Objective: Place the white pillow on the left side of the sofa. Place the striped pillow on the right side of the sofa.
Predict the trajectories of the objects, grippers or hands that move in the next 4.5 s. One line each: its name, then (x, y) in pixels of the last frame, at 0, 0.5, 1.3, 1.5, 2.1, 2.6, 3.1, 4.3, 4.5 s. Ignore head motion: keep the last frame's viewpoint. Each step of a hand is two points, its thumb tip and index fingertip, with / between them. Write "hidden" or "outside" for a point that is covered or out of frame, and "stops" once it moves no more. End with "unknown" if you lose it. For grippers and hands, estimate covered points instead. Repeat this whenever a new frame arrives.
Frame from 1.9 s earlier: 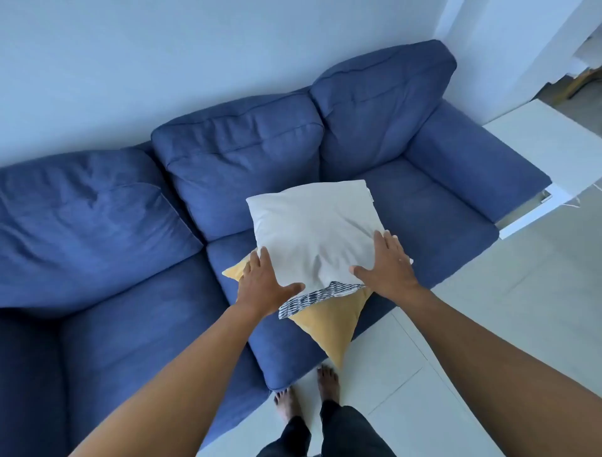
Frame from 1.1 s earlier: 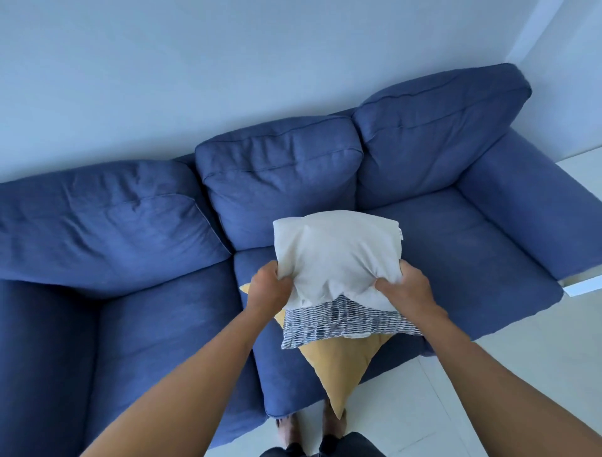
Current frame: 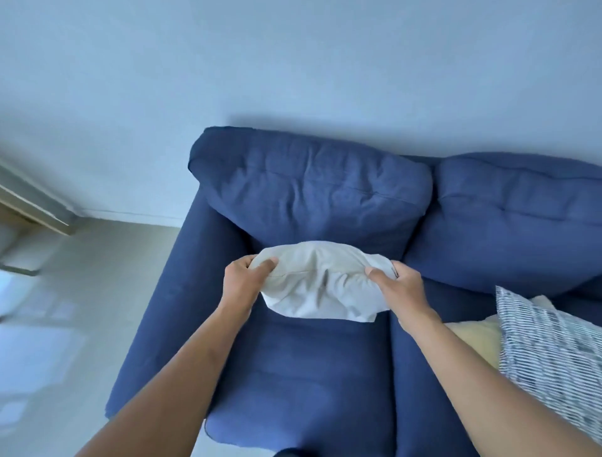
white pillow: (323, 280) (306, 274) (308, 258) (303, 256) stops
black-and-white striped pillow: (555, 358) (555, 358) (555, 358) (555, 358) (555, 358) (555, 358) (554, 391) outside outside
left hand: (274, 262)/(272, 265) (264, 248)/(259, 250) (271, 238)/(262, 241) (278, 254)/(273, 258) (390, 323)/(379, 308) (550, 444)/(518, 413) (555, 378)/(515, 353) outside outside
right hand: (365, 270)/(376, 282) (335, 247)/(344, 258) (337, 232)/(358, 245) (347, 240)/(360, 251) (484, 329)/(486, 331) outside outside outside outside

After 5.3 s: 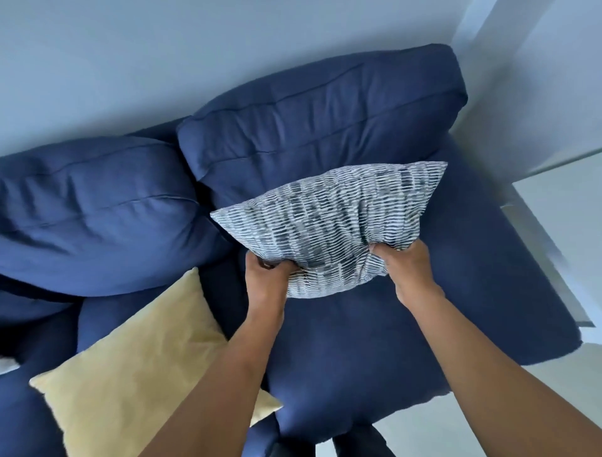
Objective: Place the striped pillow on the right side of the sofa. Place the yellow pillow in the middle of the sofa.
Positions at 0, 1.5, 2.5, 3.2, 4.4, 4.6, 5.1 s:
black-and-white striped pillow: (334, 226) (332, 221) (338, 214) stops
yellow pillow: (136, 377) (136, 377) (136, 377) (136, 377) (164, 392) (141, 392) (111, 294)
left hand: (296, 264)/(278, 249) (311, 225)/(301, 221) (280, 279)/(271, 270) outside (59, 398)/(86, 404) (42, 406)/(69, 406) (14, 356)/(29, 334)
right hand: (371, 250)/(375, 236) (360, 217)/(367, 212) (346, 252)/(353, 237) (205, 409)/(216, 393) (142, 332)/(190, 334) (124, 342)/(155, 340) (122, 328)/(136, 306)

